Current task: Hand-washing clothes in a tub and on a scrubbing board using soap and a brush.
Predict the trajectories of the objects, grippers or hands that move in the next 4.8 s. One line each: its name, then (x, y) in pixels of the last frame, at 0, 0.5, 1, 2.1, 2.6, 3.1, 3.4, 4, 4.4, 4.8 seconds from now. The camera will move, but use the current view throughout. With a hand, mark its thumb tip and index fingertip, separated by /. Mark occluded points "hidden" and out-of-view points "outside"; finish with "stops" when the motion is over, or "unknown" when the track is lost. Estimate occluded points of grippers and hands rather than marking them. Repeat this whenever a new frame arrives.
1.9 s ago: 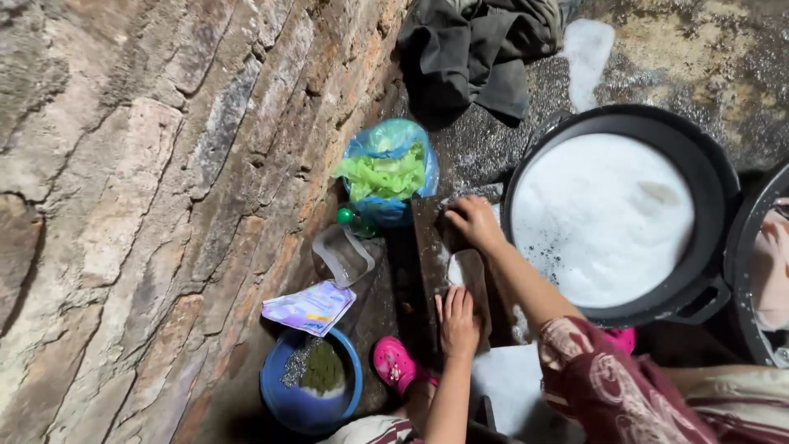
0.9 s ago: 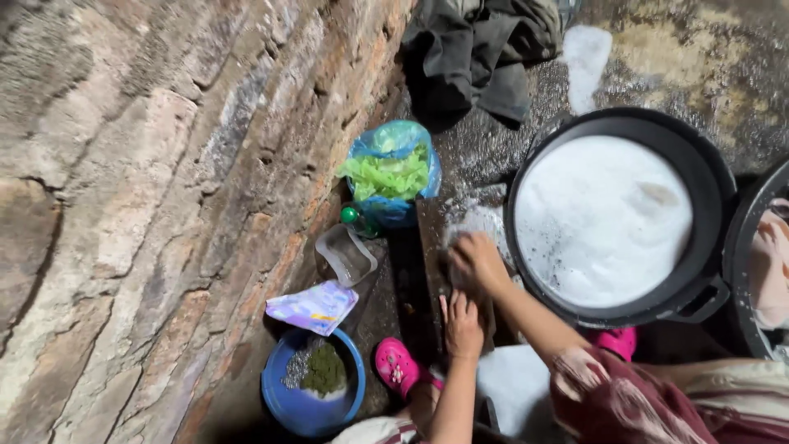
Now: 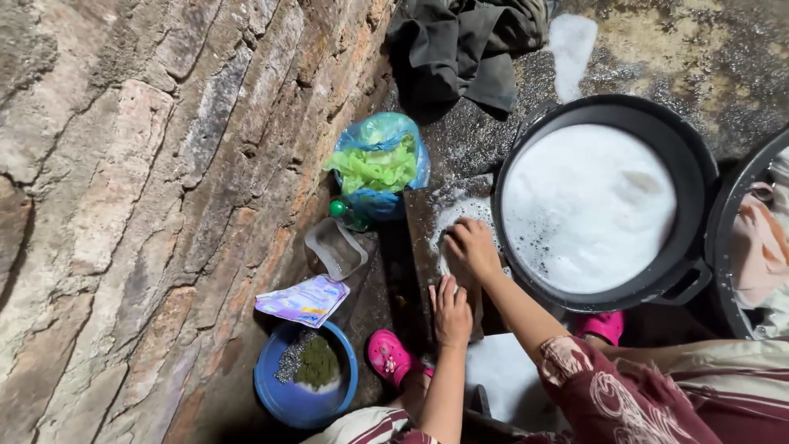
white sock with black stripes: (456, 269) (461, 271) (462, 272) (461, 265) (465, 279) (462, 297) (451, 269) (457, 251) (467, 240) (466, 227)
scrubbing brush: (456, 242) (459, 236) (462, 243) (477, 285) (531, 231) (561, 262) (556, 264) (562, 250) (448, 268) (445, 252)
left hand: (466, 300)/(465, 289) (467, 299)/(460, 278) (466, 300)/(457, 273) (473, 304)/(454, 277) (462, 273)/(433, 255) (451, 254)/(441, 255) (410, 263)/(400, 249) (453, 324)/(434, 314) (464, 313)/(456, 299) (464, 308)/(455, 290)
right hand: (449, 242)/(450, 230) (451, 231)/(454, 223) (455, 240)/(457, 229) (464, 289)/(466, 274) (543, 208)/(537, 207) (553, 256)/(550, 261) (547, 251)/(550, 254) (561, 237)/(556, 230) (450, 282)/(434, 272) (446, 269)/(430, 255)

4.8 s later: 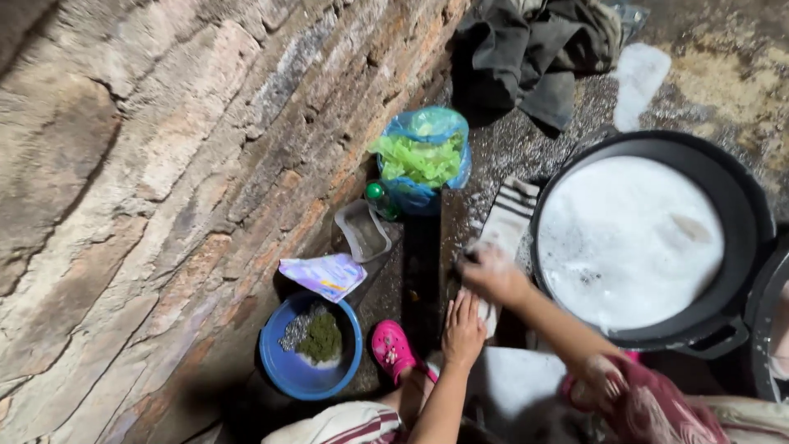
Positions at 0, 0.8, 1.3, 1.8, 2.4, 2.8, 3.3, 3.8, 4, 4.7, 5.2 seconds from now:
white sock with black stripes: (498, 242) (485, 283) (485, 285) (492, 262) (484, 285) (483, 283) (480, 285) (490, 258) (486, 279) (488, 259) (484, 282)
scrubbing brush: (475, 261) (478, 250) (482, 248) (477, 287) (484, 241) (485, 242) (481, 245) (472, 278) (480, 233) (466, 278) (478, 235)
left hand: (481, 321)/(476, 302) (480, 328)/(476, 307) (480, 325)/(477, 306) (475, 330)/(472, 314) (475, 330)/(472, 310) (474, 327)/(473, 308) (475, 329)/(472, 310) (474, 328)/(469, 317) (475, 331)/(470, 319) (474, 334)/(469, 323) (473, 330)/(471, 310)
right hand: (473, 278)/(460, 262) (476, 263)/(466, 248) (481, 261)/(466, 244) (475, 288)/(466, 274) (479, 264)/(470, 247) (479, 264)/(472, 251) (474, 260)/(468, 244) (468, 279)/(462, 266) (475, 257)/(463, 239) (467, 291)/(453, 280) (469, 257)/(462, 239)

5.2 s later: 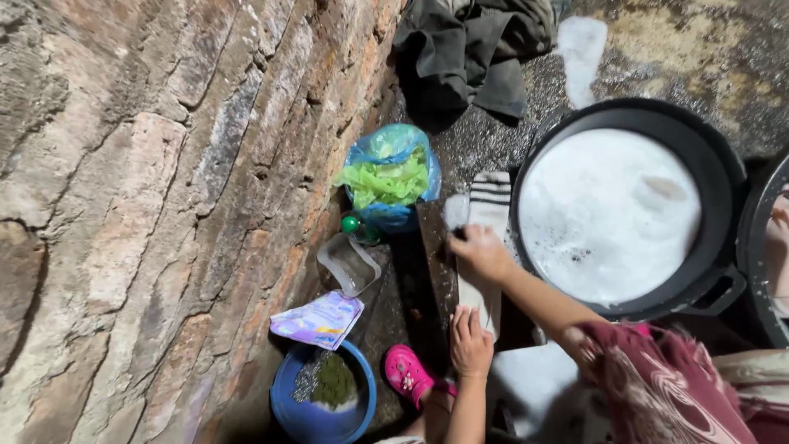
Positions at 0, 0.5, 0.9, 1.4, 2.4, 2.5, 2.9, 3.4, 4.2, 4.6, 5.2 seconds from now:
white sock with black stripes: (480, 279) (480, 276) (482, 273) (477, 281) (476, 254) (480, 245) (480, 257) (480, 254) (483, 283) (484, 272) (485, 251)
scrubbing brush: (464, 236) (472, 239) (471, 236) (473, 249) (460, 284) (462, 260) (582, 240) (524, 272) (472, 250) (472, 221) (467, 269)
right hand: (459, 260)/(448, 243) (471, 253)/(459, 240) (473, 250)/(458, 235) (473, 266)/(465, 256) (463, 305)/(451, 292) (464, 279)/(451, 264) (578, 220)/(581, 215) (523, 262)/(516, 255) (472, 269)/(455, 256) (474, 234)/(460, 224) (472, 285)/(460, 275)

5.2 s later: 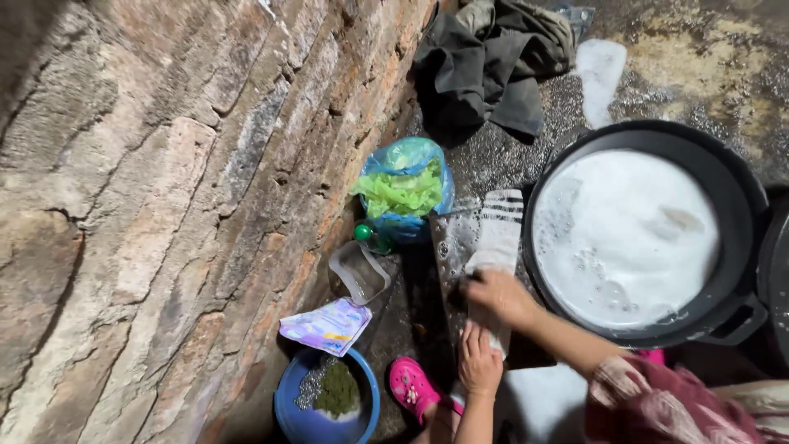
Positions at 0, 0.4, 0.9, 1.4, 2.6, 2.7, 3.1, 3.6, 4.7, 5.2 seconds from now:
white sock with black stripes: (493, 265) (488, 293) (494, 259) (486, 271) (484, 275) (481, 306) (482, 317) (481, 310) (488, 295) (498, 296)
scrubbing brush: (475, 282) (478, 256) (481, 273) (537, 242) (480, 298) (482, 279) (476, 292) (471, 270) (478, 209) (537, 251)
left hand: (488, 342)/(482, 323) (488, 342)/(483, 323) (485, 342)/(481, 323) (482, 333)/(475, 315) (498, 337)/(487, 311) (498, 338)/(487, 309) (497, 340)/(488, 321) (495, 339)/(486, 314) (495, 336)/(487, 307) (496, 328)/(490, 322)
right hand: (478, 298)/(467, 287) (479, 269)/(466, 256) (473, 281)/(471, 271) (533, 232)/(534, 224) (484, 294)/(472, 280) (483, 294)/(468, 281) (475, 301)/(463, 286) (472, 290)/(458, 272) (469, 213)/(474, 201) (523, 249)/(528, 232)

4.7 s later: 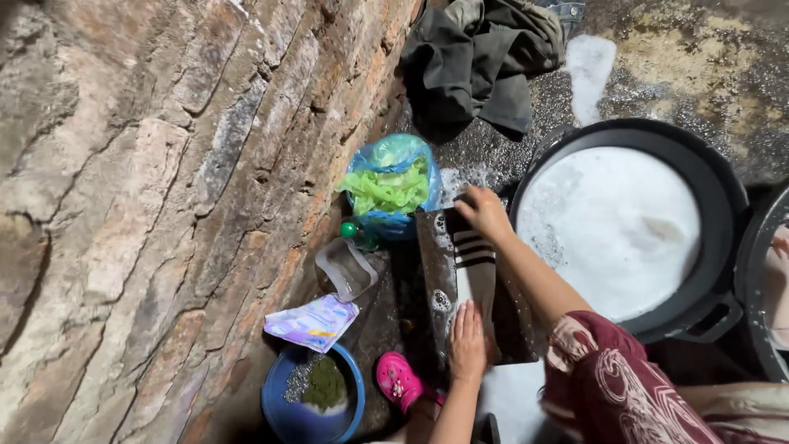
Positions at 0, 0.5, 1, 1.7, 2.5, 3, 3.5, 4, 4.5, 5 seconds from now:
white sock with black stripes: (476, 290) (485, 292) (518, 322) (463, 284) (459, 283) (465, 279) (468, 267) (463, 286) (450, 285) (448, 298)
scrubbing brush: (466, 205) (524, 247) (565, 277) (587, 293) (473, 250) (474, 242) (458, 285) (465, 251) (557, 263) (490, 268)
left hand: (483, 331)/(475, 302) (483, 323)/(477, 317) (498, 324)/(502, 318) (455, 322)/(449, 316) (474, 319)/(467, 297) (484, 324)/(476, 302) (482, 325)/(473, 307) (482, 324)/(473, 300) (476, 268)/(474, 244) (482, 300)/(474, 276)
right hand: (457, 208)/(462, 197) (510, 245)/(516, 228) (575, 258)/(559, 251) (574, 258)/(565, 270) (462, 264)/(459, 244) (467, 260)/(457, 243) (462, 287)/(449, 274) (459, 265)/(452, 253) (544, 261)/(550, 257) (472, 278)/(473, 262)

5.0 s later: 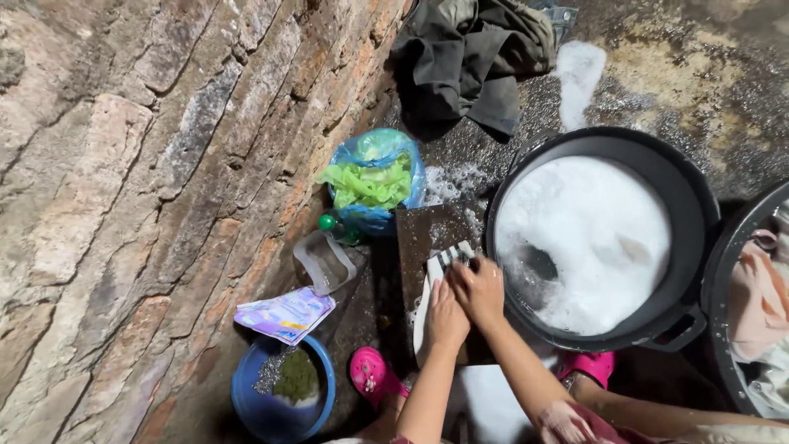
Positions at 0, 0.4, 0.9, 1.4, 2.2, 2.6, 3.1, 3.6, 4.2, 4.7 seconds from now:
white sock with black stripes: (430, 296) (431, 292) (437, 291) (441, 286) (448, 292) (450, 297) (459, 304) (443, 301) (438, 287) (435, 277)
scrubbing brush: (472, 266) (465, 258) (461, 236) (461, 228) (459, 232) (458, 241) (467, 237) (559, 283) (456, 305) (453, 264)
left hand: (464, 299)/(457, 274) (465, 307)/(460, 285) (467, 305)/(464, 290) (475, 293)/(471, 279) (456, 288)/(451, 282) (454, 296)/(450, 288) (458, 297)/(433, 279) (422, 246)/(421, 241) (448, 322)/(442, 296) (452, 329)/(447, 313)
right hand: (454, 276)/(456, 260) (449, 274)/(452, 260) (454, 245)/(452, 231) (459, 227)/(463, 214) (450, 255)/(448, 238) (451, 254)/(450, 237) (465, 230)/(469, 221) (555, 283)/(560, 286) (445, 312)/(443, 297) (440, 283)/(442, 264)

